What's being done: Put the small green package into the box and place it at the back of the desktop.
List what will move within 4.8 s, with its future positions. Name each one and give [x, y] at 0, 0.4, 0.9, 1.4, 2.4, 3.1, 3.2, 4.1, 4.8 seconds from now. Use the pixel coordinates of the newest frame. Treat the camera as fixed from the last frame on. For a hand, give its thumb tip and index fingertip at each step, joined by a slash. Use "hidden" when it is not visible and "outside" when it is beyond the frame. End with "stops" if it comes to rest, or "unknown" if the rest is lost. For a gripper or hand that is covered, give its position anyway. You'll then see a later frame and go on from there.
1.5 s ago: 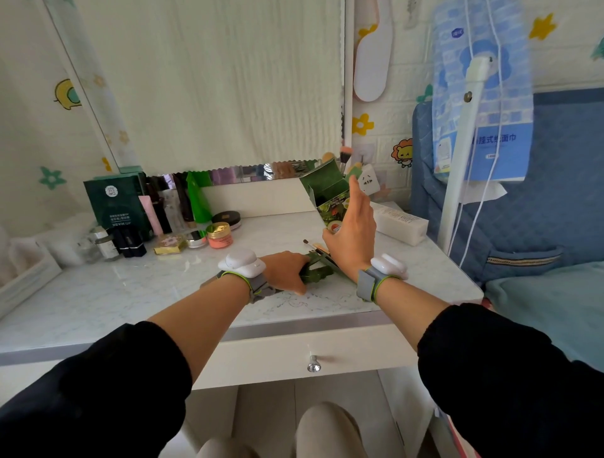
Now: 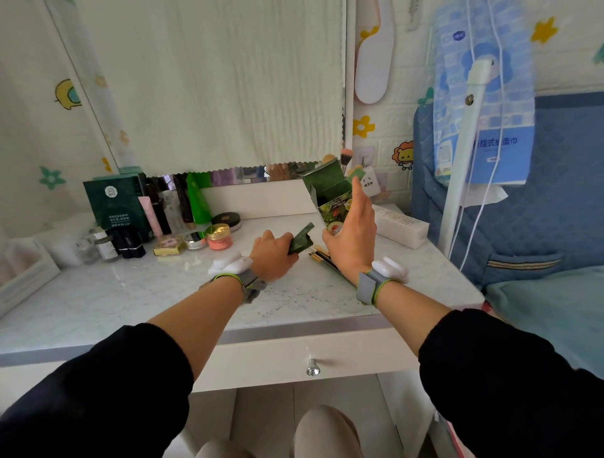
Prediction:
green fruit-print box: [335, 208] [331, 209] [328, 214] [326, 212] [297, 219] [296, 224] [293, 229] [290, 246] [290, 245]
bunch of green sachets: [300, 241] [284, 222] [288, 248] [276, 243] [273, 193] hidden hidden hidden hidden
left hand: [293, 252]/[289, 247] [301, 225]/[297, 228] [312, 241]/[303, 248] [285, 224]/[289, 242] [274, 168]/[266, 180] [299, 212]/[267, 192] [293, 217]/[266, 196] [271, 214]/[268, 210] [275, 211]/[281, 205]
right hand: [328, 229]/[356, 177] [323, 230]/[351, 179] [321, 235]/[348, 184] [317, 234]/[346, 182] [303, 242]/[310, 188] [281, 235]/[320, 190] [275, 237]/[317, 192] [302, 236]/[304, 203] [300, 229]/[310, 194]

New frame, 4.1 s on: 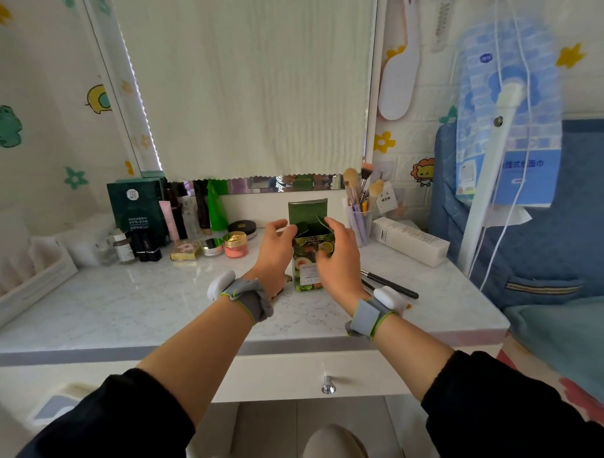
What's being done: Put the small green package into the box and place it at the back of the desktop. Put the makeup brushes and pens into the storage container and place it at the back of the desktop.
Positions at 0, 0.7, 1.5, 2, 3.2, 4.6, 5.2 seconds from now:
green fruit-print box: [310, 259] [310, 258] [311, 257] [309, 253] [270, 213] [268, 203] [267, 210]
left hand: [292, 226]/[288, 221] [298, 222]/[304, 217] [299, 229]/[305, 232] [296, 247]/[290, 249] [255, 208]/[256, 204] [285, 210]/[280, 203] [342, 215]/[334, 212]
right hand: [323, 249]/[326, 216] [321, 242]/[334, 207] [323, 248]/[321, 228] [315, 260]/[326, 246] [276, 216]/[280, 203] [310, 208]/[322, 193] [354, 212]/[363, 215]

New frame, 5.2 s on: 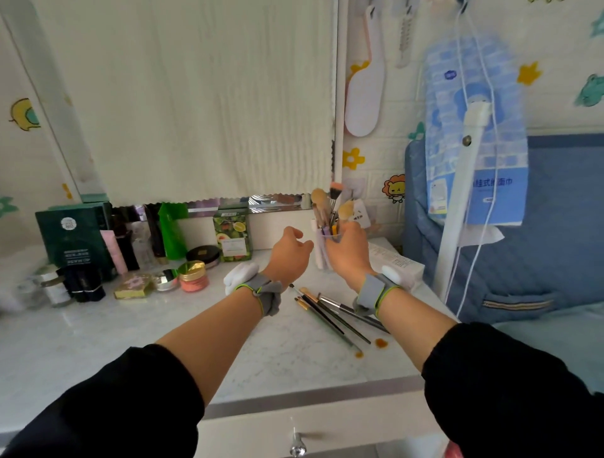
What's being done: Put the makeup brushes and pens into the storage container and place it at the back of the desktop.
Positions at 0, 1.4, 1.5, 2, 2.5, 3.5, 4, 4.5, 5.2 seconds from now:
clear cup of makeup brushes: [328, 246] [274, 240] [272, 239] [266, 239] [264, 239] stops
bunch of thin makeup brushes: [328, 317] [328, 317] [328, 317] [328, 317] [328, 317] [328, 317] [328, 317] [317, 310] [321, 315]
left hand: [310, 241]/[302, 236] [264, 239]/[257, 224] [261, 240]/[256, 224] [254, 233]/[260, 230] [249, 239]/[253, 230] [276, 282]/[286, 277] [305, 316]/[311, 317] [298, 321]/[307, 321] [296, 320]/[304, 320]
right hand: [323, 236]/[333, 238] [269, 232]/[283, 229] [262, 228]/[281, 227] [255, 231]/[277, 228] [255, 235]/[272, 229] [312, 266]/[318, 261] [322, 315]/[330, 312] [322, 326]/[335, 325] [321, 331]/[335, 326]

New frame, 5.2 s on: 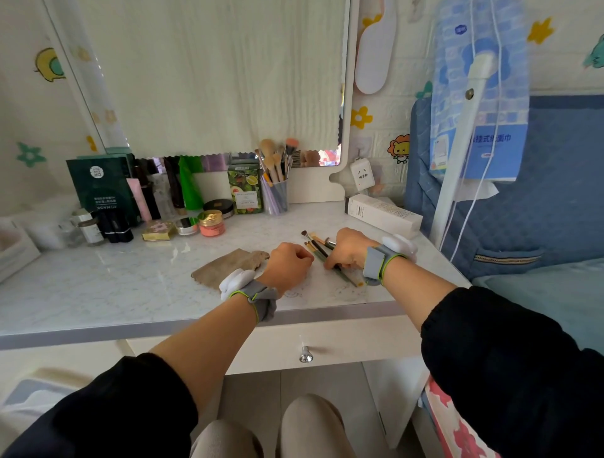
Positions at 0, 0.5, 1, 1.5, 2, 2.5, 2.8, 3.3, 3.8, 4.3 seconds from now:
bunch of thin makeup brushes: [327, 258] [324, 257] [299, 259] [292, 237] [292, 228] [283, 208] [279, 184] [267, 156] [266, 153] [272, 163]
left hand: [305, 257]/[312, 258] [300, 259]/[309, 261] [292, 250]/[294, 263] [295, 227]/[299, 238] [297, 230]/[295, 239] [289, 210]/[278, 223] [281, 184]/[277, 190] [271, 155]/[270, 158] [269, 149]/[268, 149] [275, 161]/[271, 167]
right hand: [327, 266]/[340, 260] [322, 267]/[334, 262] [302, 263]/[307, 263] [291, 252]/[295, 252] [292, 256]/[290, 257] [285, 235]/[286, 238] [281, 209]/[280, 212] [274, 182]/[277, 184] [289, 180]/[281, 179] [290, 181]/[281, 178]

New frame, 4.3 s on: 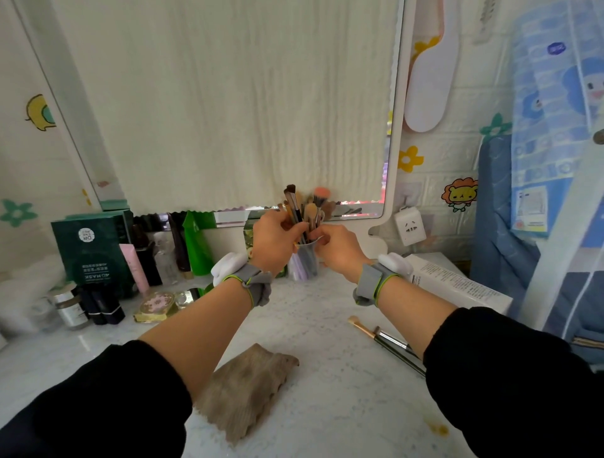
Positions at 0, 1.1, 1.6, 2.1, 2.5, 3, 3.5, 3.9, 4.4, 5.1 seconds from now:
slim dark brush with tan tip: [391, 348] [391, 348] [391, 348] [407, 364] [361, 353] [333, 333] [316, 298] [282, 232] [284, 209] [294, 229]
thick black brush with silver ferrule: [404, 347] [404, 347] [404, 347] [422, 345] [408, 337] [370, 326] [343, 291] [327, 234] [318, 210] [314, 214]
left hand: [303, 221]/[298, 227] [343, 265]/[330, 260] [396, 342]/[400, 344] [393, 352]/[397, 341] [352, 337]/[357, 333] [333, 337]/[320, 321] [316, 284]/[322, 294] [281, 231]/[281, 232] [285, 207]/[283, 208] [293, 220]/[292, 224]
right hand: [322, 243]/[310, 237] [368, 268]/[358, 259] [401, 330]/[395, 323] [417, 353]/[416, 342] [400, 337]/[409, 340] [365, 321]/[378, 331] [339, 287]/[342, 291] [325, 234]/[328, 234] [313, 210]/[316, 208] [313, 216]/[314, 214]

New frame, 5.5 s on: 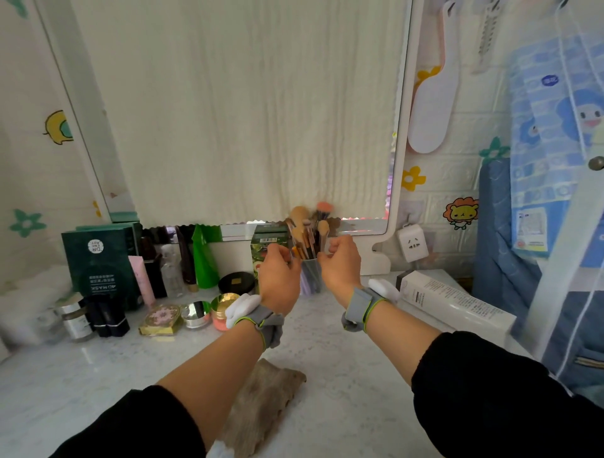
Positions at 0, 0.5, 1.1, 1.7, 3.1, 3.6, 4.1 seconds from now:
long white carton: [455, 307] [455, 307] [455, 307] [474, 310] [416, 262] [371, 257] [352, 251]
left hand: [296, 255]/[289, 254] [300, 264]/[294, 249] [335, 276]/[334, 270] [417, 289]/[418, 281] [395, 291]/[378, 268] [375, 284]/[353, 276] [341, 285]/[336, 264]
right hand: [321, 254]/[328, 246] [304, 254]/[310, 252] [361, 271]/[362, 258] [434, 289]/[431, 277] [416, 278]/[404, 253] [371, 298]/[380, 265] [350, 286]/[358, 255]

